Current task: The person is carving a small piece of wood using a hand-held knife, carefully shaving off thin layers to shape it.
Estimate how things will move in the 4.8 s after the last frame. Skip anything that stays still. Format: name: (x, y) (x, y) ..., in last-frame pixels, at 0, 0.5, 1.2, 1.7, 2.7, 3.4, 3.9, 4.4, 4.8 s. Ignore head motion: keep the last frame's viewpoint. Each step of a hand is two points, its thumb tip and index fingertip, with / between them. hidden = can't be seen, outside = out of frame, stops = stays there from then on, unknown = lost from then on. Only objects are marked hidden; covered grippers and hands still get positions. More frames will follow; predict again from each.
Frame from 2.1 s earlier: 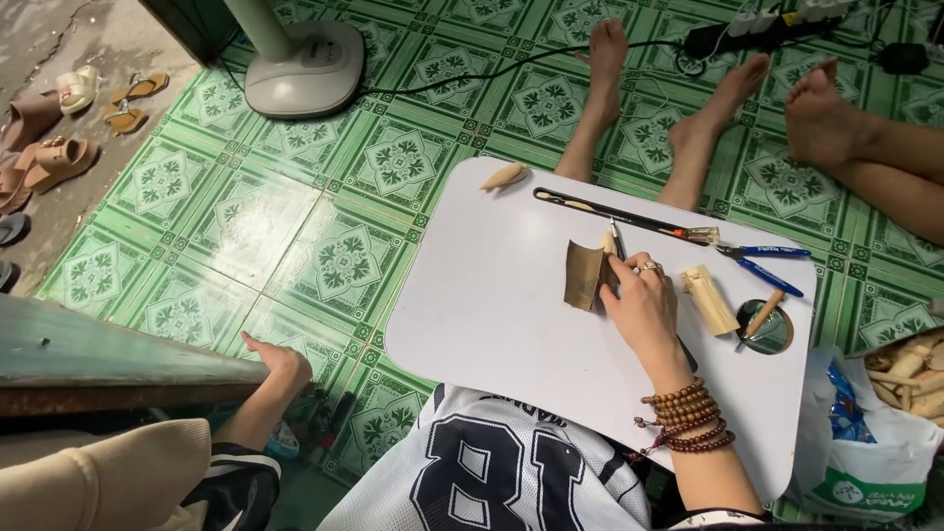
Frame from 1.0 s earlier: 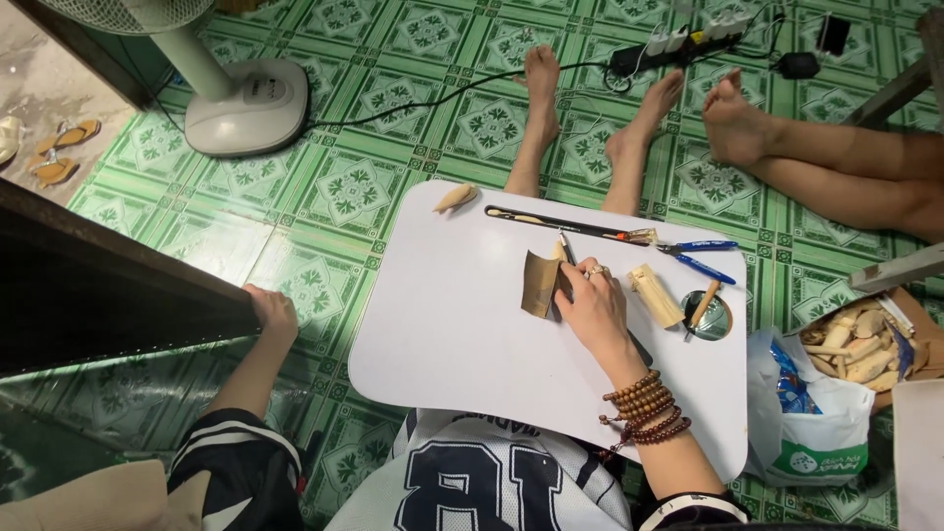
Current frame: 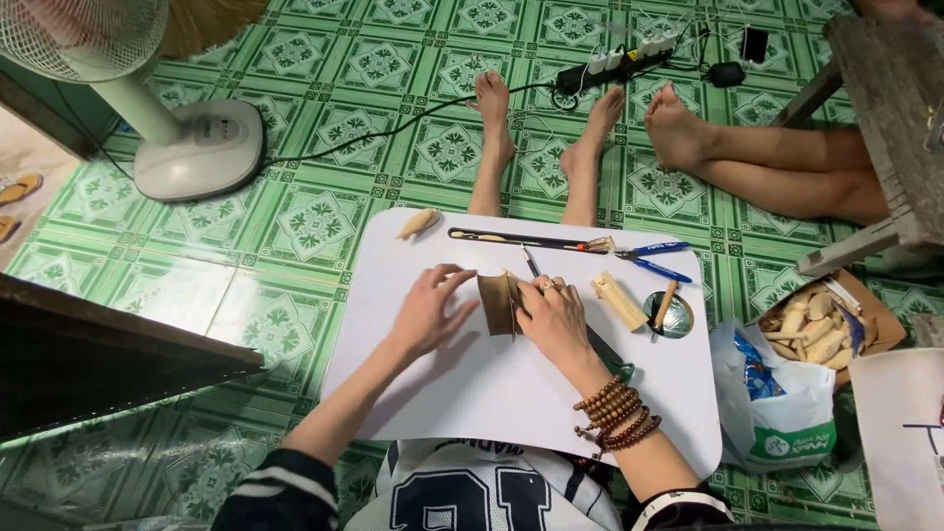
small pale wood carving piece: (515, 283) (525, 278) (522, 280) (495, 289) (528, 225) (513, 233) (505, 235) (518, 224) (509, 231)
green-handled utility knife: (609, 358) (609, 358) (609, 358) (556, 353) (623, 255) (589, 256) (599, 251) (587, 256) (603, 249)
left hand: (472, 303)/(474, 274) (496, 306)/(497, 275) (503, 295)/(491, 248) (495, 302)/(493, 282) (531, 241)/(548, 217) (541, 263)/(530, 229) (540, 260)/(519, 240) (538, 267)/(531, 218) (545, 260)/(534, 225)
right hand: (519, 307)/(521, 288) (535, 278)/(533, 280) (544, 273)/(533, 272) (546, 332)/(547, 297) (588, 280)/(604, 236) (547, 283)/(580, 220) (560, 260)/(595, 222) (553, 265)/(580, 225) (559, 259)/(594, 219)

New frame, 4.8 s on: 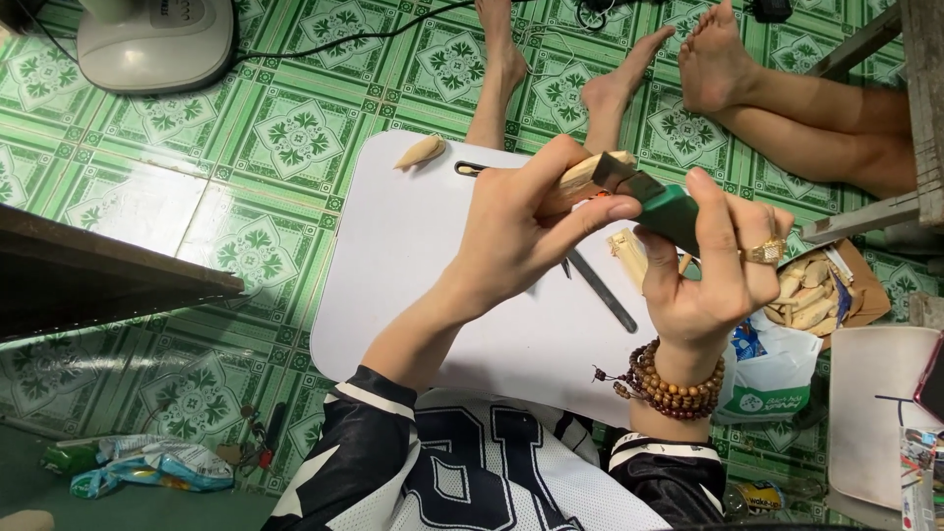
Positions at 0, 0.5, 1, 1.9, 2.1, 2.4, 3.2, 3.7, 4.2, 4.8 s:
small pale wood carving piece: (587, 176) (599, 175) (587, 179) (579, 158) (584, 163) (590, 174) (595, 174) (587, 174) (585, 166) (595, 179)
green-handled utility knife: (662, 208) (645, 215) (659, 211) (701, 214) (670, 212) (636, 217) (638, 217) (639, 213) (688, 212) (638, 227)
left hand: (627, 215)/(619, 171) (615, 224)/(615, 163) (626, 219)/(606, 181) (605, 188)/(615, 145) (619, 218)/(618, 168) (617, 211)/(606, 191) (614, 228)/(623, 175) (615, 219)/(605, 176) (594, 199)/(607, 153) (608, 227)/(616, 175)
right hand: (637, 215)/(685, 173) (629, 222)/(667, 177) (637, 222)/(684, 176) (671, 234)/(701, 189) (641, 252)/(686, 163) (609, 244)/(648, 176) (621, 224)/(657, 180) (621, 220)/(667, 176) (655, 223)/(709, 171) (622, 234)/(657, 190)

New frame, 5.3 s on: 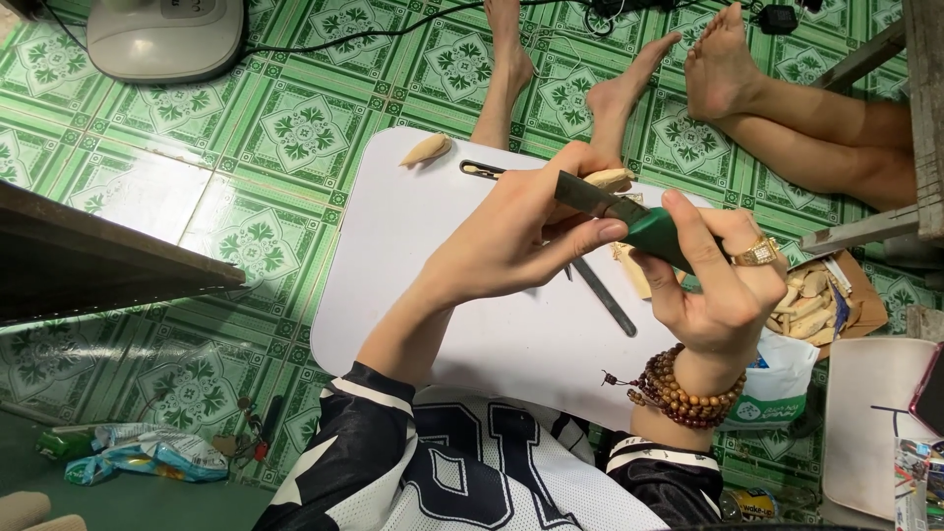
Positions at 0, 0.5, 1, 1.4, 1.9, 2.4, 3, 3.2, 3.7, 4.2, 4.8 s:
left hand: (617, 234)/(620, 185) (611, 234)/(619, 191) (621, 230)/(625, 193) (619, 232)/(622, 209) (621, 243)/(623, 204) (617, 242)/(610, 219) (623, 245)/(622, 200) (622, 237)/(609, 204) (622, 236)/(625, 193) (622, 234)/(609, 207) (629, 237)/(640, 182)
right hand: (635, 236)/(668, 193) (632, 235)/(665, 192) (625, 254)/(661, 198) (628, 251)/(660, 199) (624, 257)/(653, 205) (627, 258)/(654, 206) (624, 255)/(653, 201) (626, 249)/(661, 195) (620, 256)/(652, 198) (623, 249)/(668, 191) (623, 257)/(655, 201)

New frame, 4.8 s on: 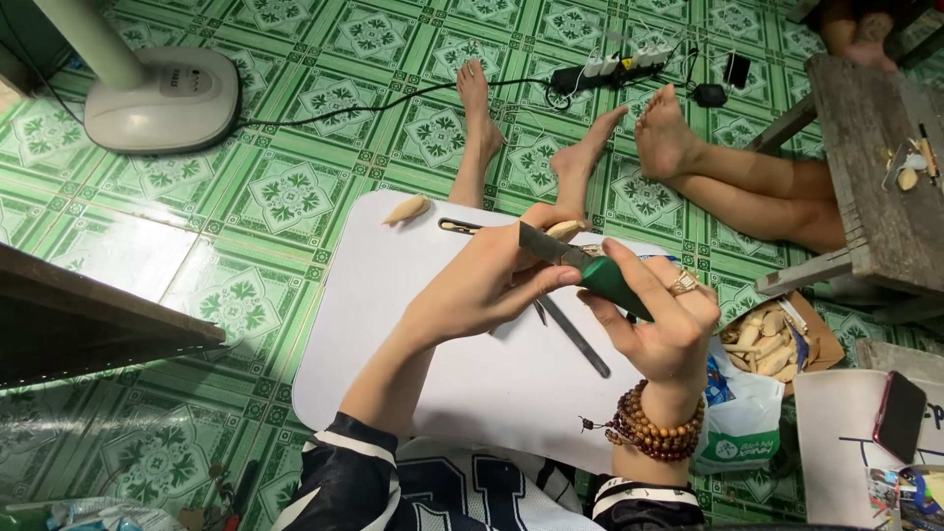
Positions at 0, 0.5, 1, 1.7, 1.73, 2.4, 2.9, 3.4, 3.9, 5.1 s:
small pale wood carving piece: (562, 230) (563, 237) (571, 231) (584, 231) (583, 233) (568, 220) (577, 222) (578, 222) (579, 218) (538, 226)
left hand: (581, 273)/(586, 227) (577, 273)/(583, 236) (583, 265)/(586, 236) (590, 271)/(604, 214) (590, 272)/(603, 215) (595, 262)/(584, 218) (576, 259)/(593, 195) (586, 257)/(586, 208) (581, 271)/(588, 194) (553, 278)/(560, 203)
right hand: (580, 292)/(603, 243) (580, 289)/(602, 242) (581, 285)/(610, 239) (582, 282)/(616, 235) (582, 282)/(618, 236) (576, 282)/(613, 235) (579, 285)/(611, 235) (575, 284)/(615, 227) (581, 284)/(614, 233) (581, 286)/(611, 236)

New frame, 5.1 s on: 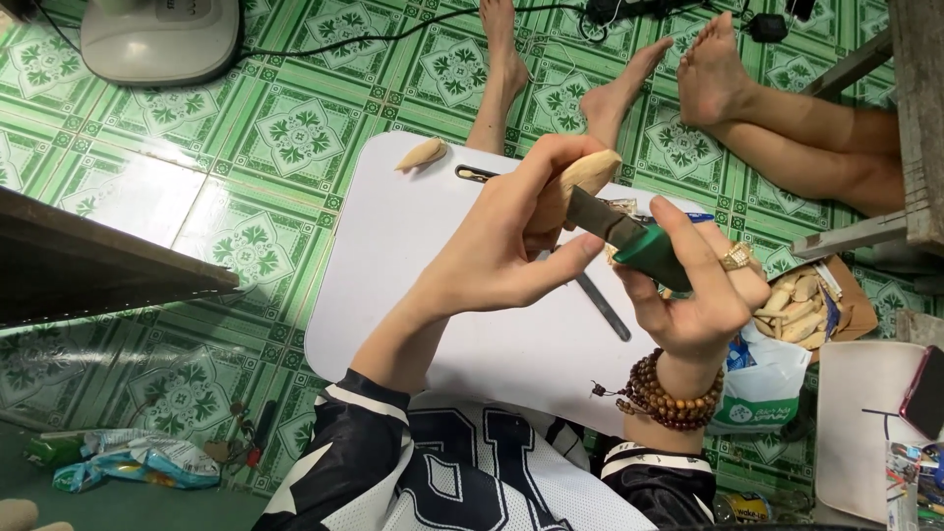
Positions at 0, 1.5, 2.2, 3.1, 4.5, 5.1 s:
small pale wood carving piece: (578, 183) (591, 196) (577, 194) (602, 200) (607, 183) (611, 194)
green-handled utility knife: (646, 248) (644, 245) (672, 238) (637, 237) (654, 235) (654, 239)
left hand: (591, 245)/(607, 156) (619, 263)/(598, 202) (625, 247)/(599, 198) (614, 247)/(616, 205) (631, 240)/(617, 191) (625, 253)/(624, 196)
right hand: (619, 254)/(658, 197) (621, 244)/(653, 200) (643, 242)/(690, 188) (618, 237)/(655, 194) (628, 242)/(678, 188) (627, 244)/(668, 191)

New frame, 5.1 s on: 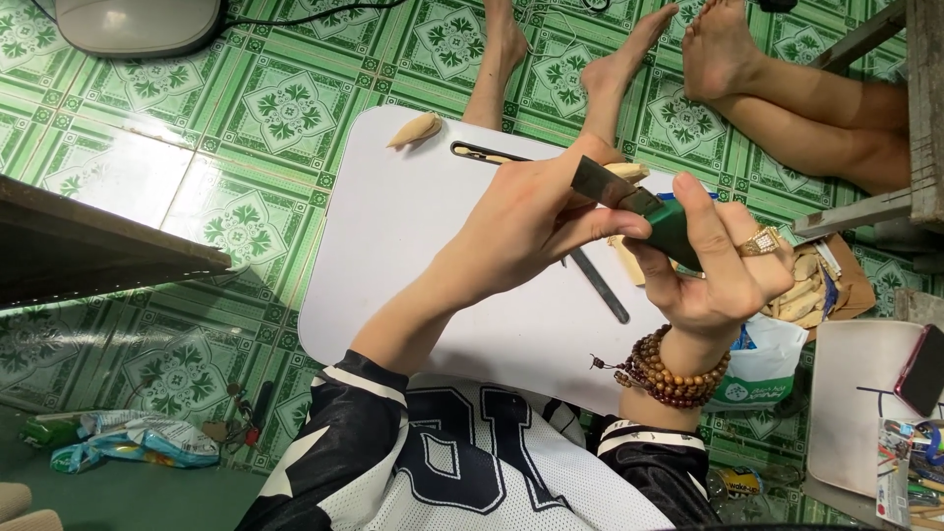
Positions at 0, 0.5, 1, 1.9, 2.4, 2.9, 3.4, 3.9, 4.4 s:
small pale wood carving piece: (622, 173) (617, 168) (615, 163) (627, 164) (634, 166) (613, 189) (591, 156) (625, 153) (588, 173)
green-handled utility knife: (664, 221) (662, 217) (654, 217) (654, 219) (656, 220) (692, 208) (678, 208) (647, 213) (667, 213)
left hand: (635, 236)/(636, 175) (637, 224)/(631, 173) (633, 227)/(630, 169) (634, 218)/(638, 150) (628, 225)/(647, 154) (635, 217)/(624, 176) (619, 210)/(629, 146) (622, 207)/(651, 127) (635, 202)/(620, 170)
right hand: (636, 226)/(680, 171) (633, 221)/(683, 168) (621, 223)/(668, 168) (627, 229)/(682, 171) (629, 232)/(686, 171) (658, 214)/(732, 166) (647, 218)/(694, 160) (616, 217)/(662, 164) (636, 219)/(701, 161)

